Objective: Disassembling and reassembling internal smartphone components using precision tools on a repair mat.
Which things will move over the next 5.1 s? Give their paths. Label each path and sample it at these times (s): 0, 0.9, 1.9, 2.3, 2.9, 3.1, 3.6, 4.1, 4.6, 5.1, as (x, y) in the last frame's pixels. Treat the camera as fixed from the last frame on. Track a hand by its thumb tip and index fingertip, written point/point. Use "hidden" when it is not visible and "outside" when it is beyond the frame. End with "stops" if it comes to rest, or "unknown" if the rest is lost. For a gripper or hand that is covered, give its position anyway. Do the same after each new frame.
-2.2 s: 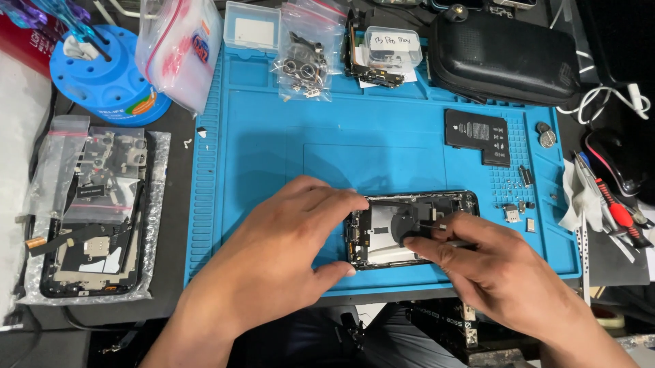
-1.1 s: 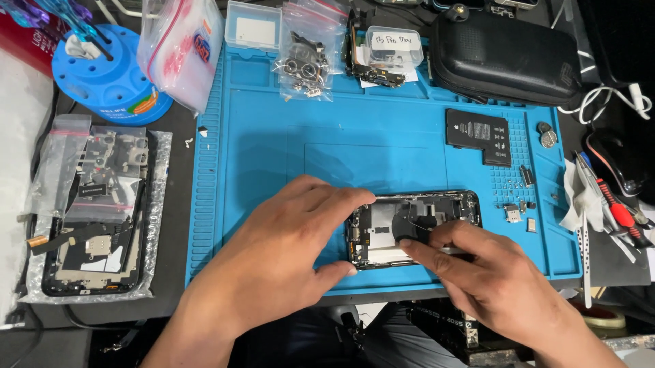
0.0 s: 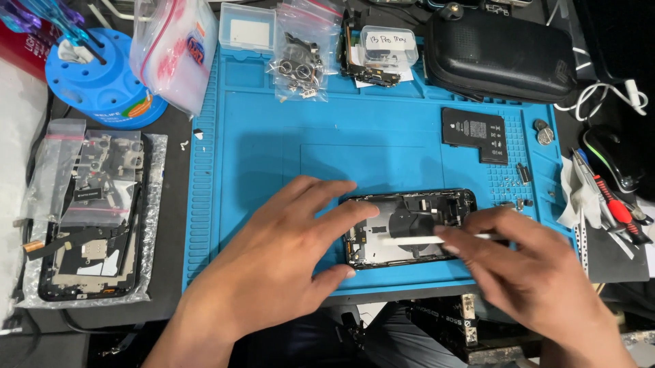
open smartphone housing: (410, 228) (416, 233) (424, 234) (418, 228) (404, 222) (407, 223) (409, 223) (411, 225) (414, 220) (416, 219)
metal tweezers: (440, 239) (472, 253) (462, 246) outside (629, 240) (621, 225) (621, 225) hidden hidden hidden
silver precision screwdriver: hidden hidden hidden hidden (597, 187) (589, 178) (631, 170) (640, 117) (557, 223) (397, 234)
left hand: (343, 272)/(373, 213) (353, 282)/(371, 217) (351, 279)/(381, 232) (351, 271)/(377, 209) (344, 271)/(367, 197) (345, 269)/(371, 199) (343, 270)/(372, 201) (348, 270)/(375, 201) (347, 263)/(377, 192) (350, 264)/(377, 201)
right hand: (460, 252)/(442, 232) (453, 264)/(433, 247) (450, 263)/(430, 247) outside (611, 237)/(622, 228) (594, 206)/(602, 199) (638, 172)/(647, 169) (606, 124)/(597, 125) (500, 259)/(568, 174) (392, 262)/(423, 201)

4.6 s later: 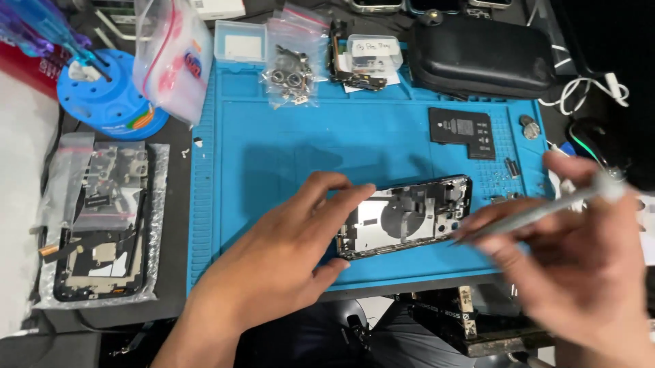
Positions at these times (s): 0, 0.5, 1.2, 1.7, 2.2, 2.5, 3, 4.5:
silver precision screwdriver: (537, 213) (386, 229) (373, 225) (371, 218) stops
left hand: (341, 261)/(367, 191) (345, 262)/(367, 199) (341, 262)/(361, 201) (345, 267)/(360, 204) (343, 268)/(367, 199) (343, 266)/(364, 207) stops
right hand: (489, 251)/(547, 165) (385, 258)/(409, 196) (365, 256)/(388, 192) (364, 234)/(381, 187) (371, 229)/(379, 190) (368, 231)/(383, 185) (376, 224)/(384, 187) (376, 229)/(379, 185)

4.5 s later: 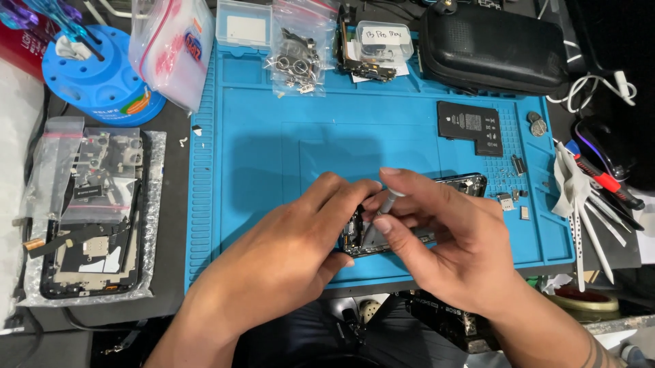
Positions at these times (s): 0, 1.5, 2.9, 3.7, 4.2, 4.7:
metal tweezers: hidden hidden hidden (589, 218) (434, 276) (427, 260)
silver precision screwdriver: (383, 211) (383, 215) (632, 228) hidden hidden hidden
right hand: (383, 221)/(388, 176) (385, 228)/(390, 183) (630, 235)/(652, 196) (586, 237)/(593, 233) (445, 283)/(424, 264) (417, 265)/(389, 247)

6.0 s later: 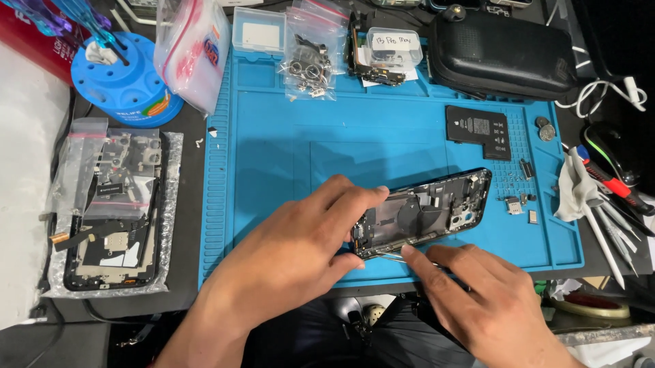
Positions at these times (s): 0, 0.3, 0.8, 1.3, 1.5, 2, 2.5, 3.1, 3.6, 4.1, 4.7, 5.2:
open smartphone housing: (421, 214) (418, 210) (418, 210) (418, 209) (418, 209) (417, 209) (413, 208) (408, 208) (415, 207) (420, 208) (412, 208) (386, 200)
metal tweezers: (418, 262) (437, 260) (404, 255) (405, 253) (405, 254) (406, 254) (544, 204) (561, 205) (594, 213) (594, 211) (628, 216) (584, 231)
left hand: (354, 264)/(378, 199) (354, 263)/(376, 200) (355, 263)/(377, 204) (355, 262)/(378, 199) (356, 262)/(379, 200) (359, 263)/(378, 199) (354, 264)/(374, 195) (354, 265)/(371, 194) (358, 265)/(375, 188) (361, 262)/(375, 188) (356, 264)/(372, 187) (350, 263)/(335, 192)
right hand: (421, 274)/(404, 250) (440, 280)/(433, 255) (421, 269)/(402, 248) (425, 268)/(402, 246) (426, 268)/(402, 246) (424, 267)/(403, 248) (563, 220)/(550, 201) (587, 225)/(578, 196) (594, 231)/(606, 207) (590, 230)/(601, 204) (624, 235)/(639, 208) (593, 238)/(595, 224)

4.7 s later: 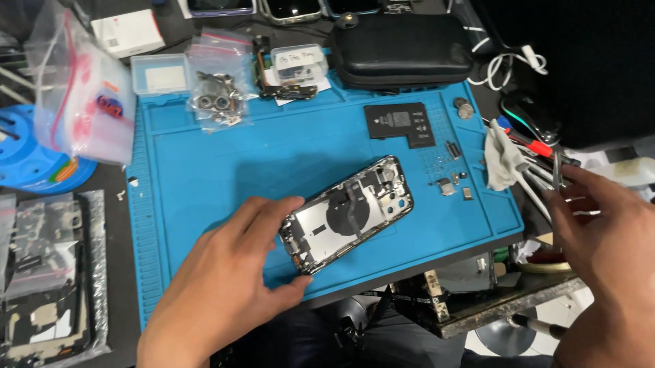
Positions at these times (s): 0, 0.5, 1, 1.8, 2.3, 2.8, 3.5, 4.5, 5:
open smartphone housing: (345, 215) (325, 211) (309, 202) (336, 206) (334, 207) (320, 184) stops
metal tweezers: (557, 176) (521, 198) (531, 218) stops
thin metal scraper blade tool: hidden hidden hidden (570, 195) (519, 213) (434, 243) (395, 246) (395, 263) (396, 263)
left hand: (302, 282)/(301, 203) (299, 280)/(272, 215) (304, 278)/(260, 205) (317, 287)/(328, 193) (315, 295)/(351, 148) (326, 275)/(327, 127) (324, 272)/(335, 129) (318, 267)/(335, 133) (319, 267)/(334, 134)
right hand: (555, 196)/(563, 167) (526, 205)/(528, 190) (591, 220)/(578, 202) (573, 199)/(567, 184) unknown

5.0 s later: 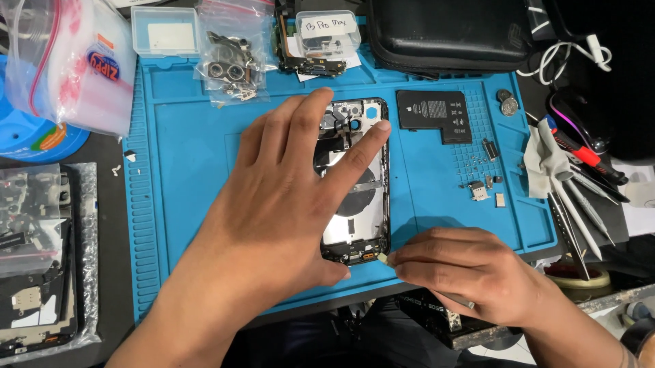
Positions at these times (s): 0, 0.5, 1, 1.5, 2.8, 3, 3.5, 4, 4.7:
left hand: (338, 272)/(378, 128) (337, 271)/(376, 129) (339, 272)/(374, 127) (339, 272)/(374, 132) (339, 274)/(373, 134) (340, 275)/(374, 134) (342, 274)/(373, 134) (345, 279)/(373, 133) (337, 284)/(386, 138)
right hand: (412, 283)/(396, 274) (406, 277)/(396, 269) (413, 282)/(394, 273) (411, 276)/(396, 268) (412, 289)/(396, 277) (413, 285)/(397, 273) (407, 280)/(394, 271) (408, 275)/(398, 266) (477, 202)/(452, 200)

